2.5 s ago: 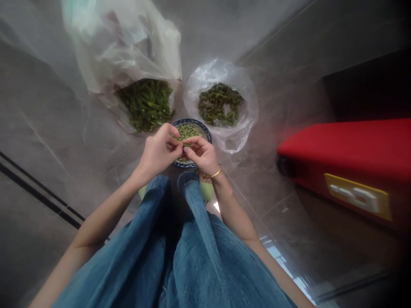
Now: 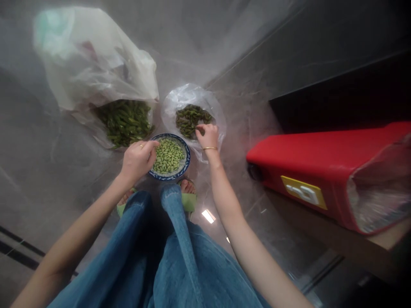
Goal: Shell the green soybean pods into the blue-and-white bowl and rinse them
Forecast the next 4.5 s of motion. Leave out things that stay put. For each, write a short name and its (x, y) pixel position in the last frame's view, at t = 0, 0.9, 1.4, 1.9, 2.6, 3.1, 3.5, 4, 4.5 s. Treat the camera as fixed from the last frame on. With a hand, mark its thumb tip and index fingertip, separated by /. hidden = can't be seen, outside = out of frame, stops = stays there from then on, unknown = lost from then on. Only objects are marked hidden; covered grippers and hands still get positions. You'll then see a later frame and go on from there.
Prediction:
green soybean pod: (200, 129) (169, 150) (165, 152) (158, 153) (160, 153) (158, 154) (160, 153) (163, 154) (147, 138)
left hand: (154, 149)/(158, 147) (164, 156)/(167, 150) (162, 155)/(167, 152) (156, 156)/(154, 147) (157, 156)/(158, 151) (156, 155)/(151, 150) (157, 154)/(152, 147) (160, 156)/(162, 155) (142, 136)/(136, 133)
right hand: (198, 130)/(197, 129) (169, 149)/(170, 149) (165, 150)/(164, 152) (160, 152)/(160, 155) (161, 152)/(161, 153) (160, 156)/(159, 154) (161, 154)/(160, 151) (164, 153)/(161, 149) (162, 159)/(160, 147)

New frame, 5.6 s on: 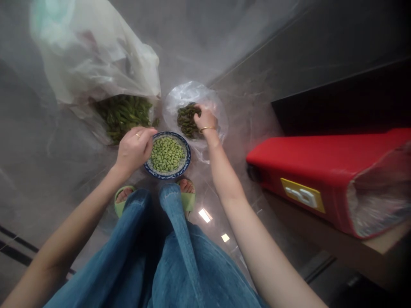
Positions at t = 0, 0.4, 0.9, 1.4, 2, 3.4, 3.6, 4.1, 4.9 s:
small clear plastic bag of soybean pods: (195, 119) (195, 119) (195, 119) (195, 119) (195, 119) (195, 119) (195, 119) (195, 119) (201, 103)
green soybean pod: hidden (198, 117) (172, 147) (165, 146) (161, 152) (164, 155) (168, 155) (151, 138) hidden
left hand: (151, 139)/(158, 134) (153, 142)/(160, 139) (165, 152)/(172, 145) (161, 153)/(169, 139) (157, 154)/(158, 146) (159, 156)/(163, 150) (162, 157)/(167, 154) (144, 139)/(150, 135) (192, 101)/(190, 95)
right hand: (197, 115)/(194, 110) (196, 119)/(194, 117) (171, 146)/(168, 152) (165, 143)/(162, 152) (162, 150)/(160, 155) (163, 154)/(163, 155) (166, 153)/(166, 154) (165, 153)/(164, 151) (207, 101)/(202, 91)

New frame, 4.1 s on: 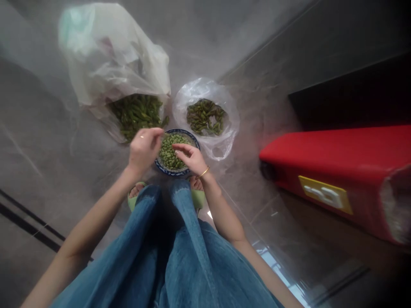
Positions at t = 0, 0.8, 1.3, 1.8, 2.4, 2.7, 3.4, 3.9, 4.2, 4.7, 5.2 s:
small clear plastic bag of soybean pods: (206, 117) (211, 98) (211, 105) (218, 106) (209, 123) (212, 118) stops
green soybean pod: hidden hidden hidden hidden hidden (219, 132) (194, 145) (178, 156) (176, 155) stops
left hand: (156, 135)/(161, 132) (202, 97)/(199, 91) (196, 96)/(193, 81) (197, 102)/(206, 81) (191, 130)/(207, 106) (200, 118)/(206, 113) (188, 151)/(198, 138) (175, 160)/(179, 153) (173, 158)/(176, 153) (170, 152)/(173, 149) (172, 153)/(175, 148)
right hand: (176, 149)/(175, 148) (217, 97)/(212, 87) (216, 89)/(215, 93) (224, 102)/(230, 89) (211, 145)/(222, 123) (219, 133)/(219, 133) (197, 140)/(192, 147) (176, 149)/(177, 161) (178, 151)/(175, 163) (178, 155)/(173, 165) (175, 154)/(173, 161)

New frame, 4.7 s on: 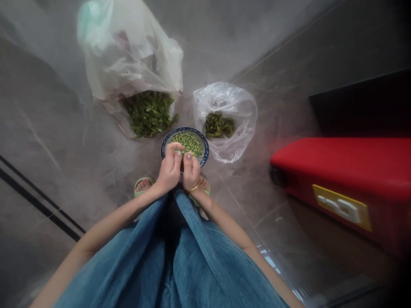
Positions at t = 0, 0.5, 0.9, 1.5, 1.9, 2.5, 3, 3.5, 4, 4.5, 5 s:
green soybean pod: (182, 153) (184, 151) (177, 144) (184, 163) (181, 162) hidden hidden hidden hidden hidden hidden
left hand: (179, 151)/(182, 148) (181, 152)/(184, 147) (176, 147)/(179, 141) (182, 162)/(185, 159) (177, 155)/(179, 152) (146, 123)/(136, 110) (161, 138)/(159, 128) (168, 144)/(170, 137) (185, 162)/(192, 154) (182, 163)/(187, 161) (184, 157)/(189, 157)
right hand: (187, 154)/(181, 164) (183, 153)/(181, 159) (184, 150)/(181, 154) (184, 157)/(180, 165) (182, 162)/(178, 166) (187, 156)/(187, 144) (193, 154)/(191, 144) (200, 139)/(202, 135) (232, 130)/(229, 120) (224, 133)/(222, 126) (218, 132)/(218, 129)

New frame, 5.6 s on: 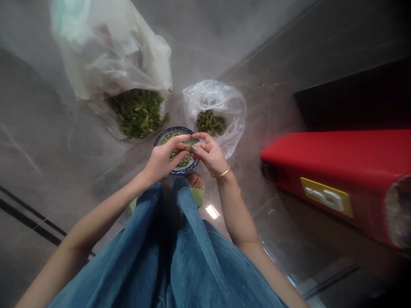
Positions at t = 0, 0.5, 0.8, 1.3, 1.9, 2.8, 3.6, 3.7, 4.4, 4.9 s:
green soybean pod: (189, 147) (181, 149) (183, 147) (182, 147) (177, 149) (174, 149) hidden hidden hidden hidden
left hand: (185, 152)/(187, 137) (177, 154)/(184, 140) (177, 155)/(186, 140) (177, 154)/(186, 136) (173, 152)/(178, 139) (173, 153)/(178, 140) (149, 121)/(156, 112) (156, 130)/(164, 124) (169, 139)/(175, 133) (175, 140)/(182, 136)
right hand: (192, 145)/(192, 139) (185, 144)/(179, 154) (185, 145)/(181, 158) (185, 145)/(180, 155) (177, 147)/(176, 153) (179, 148)/(178, 153) (206, 125)/(205, 121) (202, 124)/(202, 119) (218, 112)/(214, 114) (217, 120)/(214, 119)

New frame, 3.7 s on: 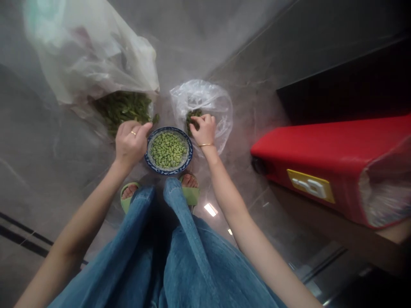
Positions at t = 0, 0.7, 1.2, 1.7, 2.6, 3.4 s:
green soybean pod: hidden (204, 122) (203, 125) (192, 132) (179, 150) (171, 153)
left hand: (145, 132)/(153, 126) (158, 140)/(164, 134) (164, 141)/(171, 137) (164, 143)/(171, 140) (170, 153)/(181, 145) (172, 158)/(172, 147)
right hand: (191, 124)/(192, 119) (205, 111)/(203, 113) (206, 119)/(203, 119) (191, 132)/(190, 130) (173, 138)/(180, 156) (176, 148)/(176, 159)

